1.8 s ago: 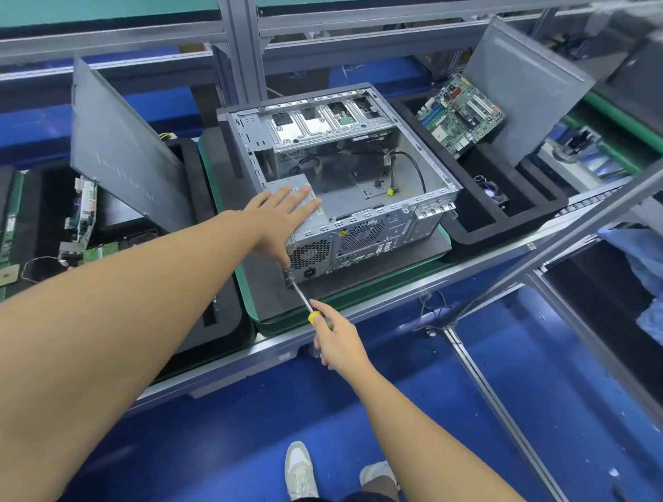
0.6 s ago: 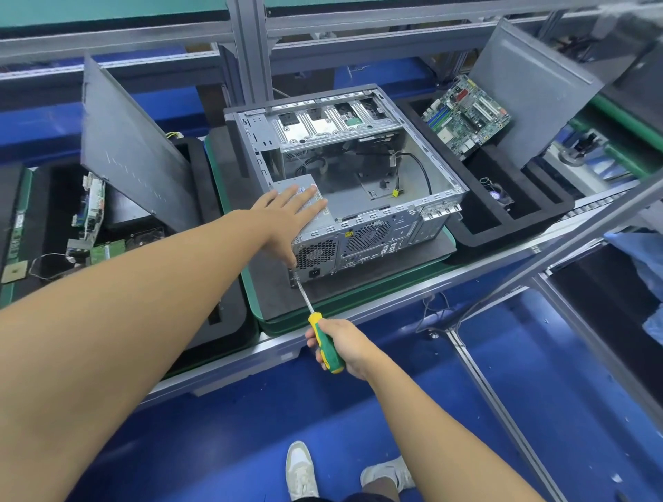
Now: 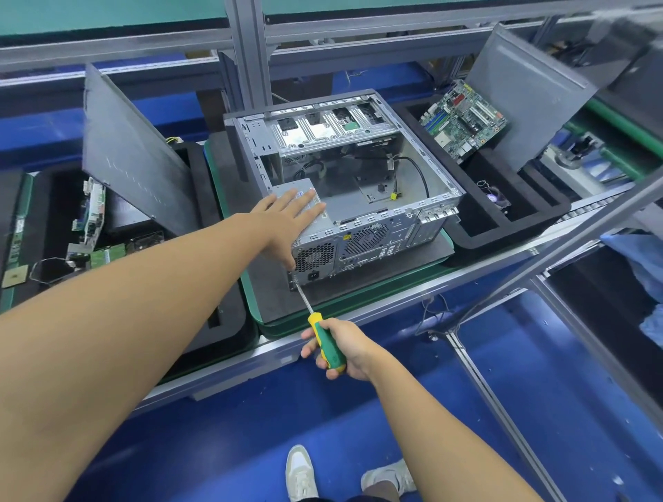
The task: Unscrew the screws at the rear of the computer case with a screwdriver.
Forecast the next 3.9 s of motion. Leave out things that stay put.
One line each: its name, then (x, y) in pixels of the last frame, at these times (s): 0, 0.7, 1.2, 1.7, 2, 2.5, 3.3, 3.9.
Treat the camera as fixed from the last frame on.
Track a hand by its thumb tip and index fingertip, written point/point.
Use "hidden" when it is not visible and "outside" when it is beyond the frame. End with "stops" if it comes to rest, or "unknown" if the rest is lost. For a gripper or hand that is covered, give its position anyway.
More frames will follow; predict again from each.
right hand: (320, 324)/(306, 339) (315, 325)/(321, 339) (314, 324)/(302, 335) (313, 325)/(316, 331) (316, 329)/(303, 343) (311, 328)/(316, 336) (311, 323)/(315, 340) (312, 324)/(310, 339)

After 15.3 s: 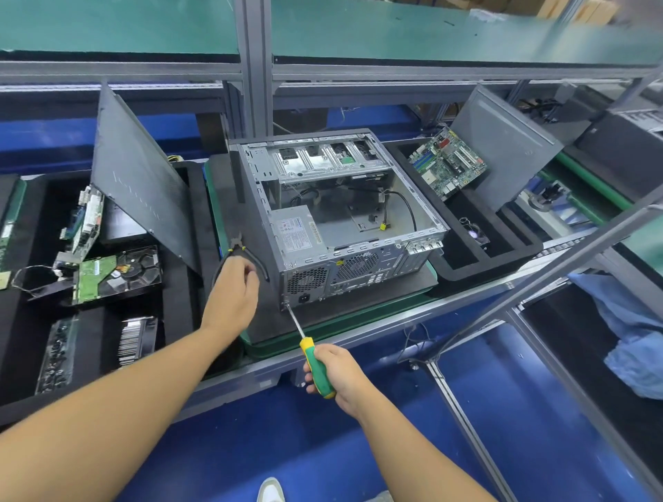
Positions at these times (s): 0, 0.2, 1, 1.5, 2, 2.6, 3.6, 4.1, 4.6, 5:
green and yellow screwdriver: (309, 347) (311, 346) (309, 348) (338, 343) (377, 295) (472, 265) (452, 221) (467, 220) (468, 206) (435, 243)
left hand: (251, 273)/(256, 276) (259, 307)/(264, 305) (292, 308)/(291, 311) (292, 308)/(295, 309) (355, 297)/(361, 312) (451, 224)/(445, 239) (427, 206)/(411, 234) (426, 203)/(414, 232) (397, 207)/(383, 210) (312, 281)/(336, 239)
right hand: (316, 355)/(304, 359) (310, 351)/(311, 350) (306, 357)/(309, 345) (334, 352)/(335, 356) (352, 304)/(351, 297) (453, 272)/(452, 273) (447, 230)/(452, 233) (458, 227)/(456, 226) (455, 214)/(454, 210) (421, 251)/(417, 245)

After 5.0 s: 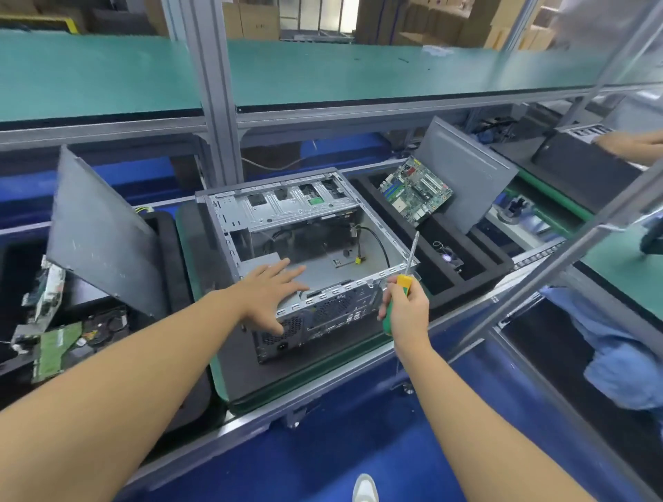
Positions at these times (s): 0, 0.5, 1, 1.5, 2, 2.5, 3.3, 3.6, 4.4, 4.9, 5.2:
green and yellow screwdriver: (404, 282) (369, 338) (339, 373) (322, 383) (321, 382) (321, 381) (323, 381) (322, 382) (317, 385) stops
left hand: (288, 330)/(309, 283) (290, 328)/(309, 287) (308, 316)/(306, 288) stops
right hand: (391, 290)/(386, 286) (359, 337)/(353, 347) (336, 372)/(331, 384) (320, 381)/(313, 365) (320, 380)/(312, 364) (320, 379)/(313, 363) (322, 378)/(315, 364) (321, 378)/(315, 363) (315, 379)/(307, 369) (318, 386)/(308, 404) (318, 387)/(312, 404)

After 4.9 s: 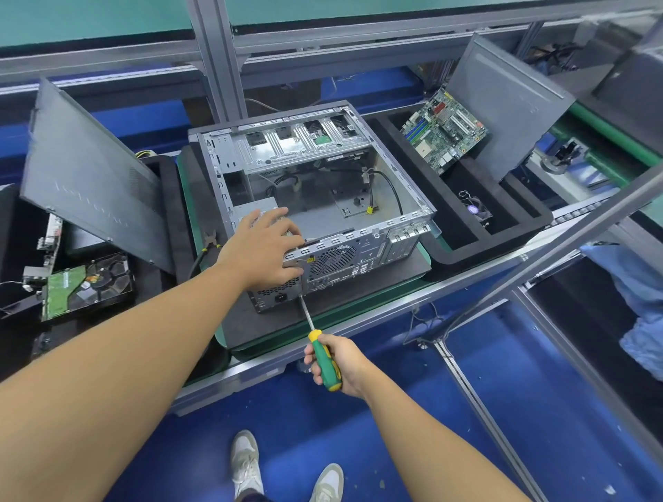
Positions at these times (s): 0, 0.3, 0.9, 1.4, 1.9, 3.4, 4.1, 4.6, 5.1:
right hand: (318, 339)/(305, 356) (317, 340)/(310, 357) (315, 336)/(315, 346) (322, 341)/(316, 353) (321, 344)/(307, 358) (326, 348)/(309, 359) (317, 339)/(314, 350) (325, 350)/(312, 354) (322, 349)/(306, 356)

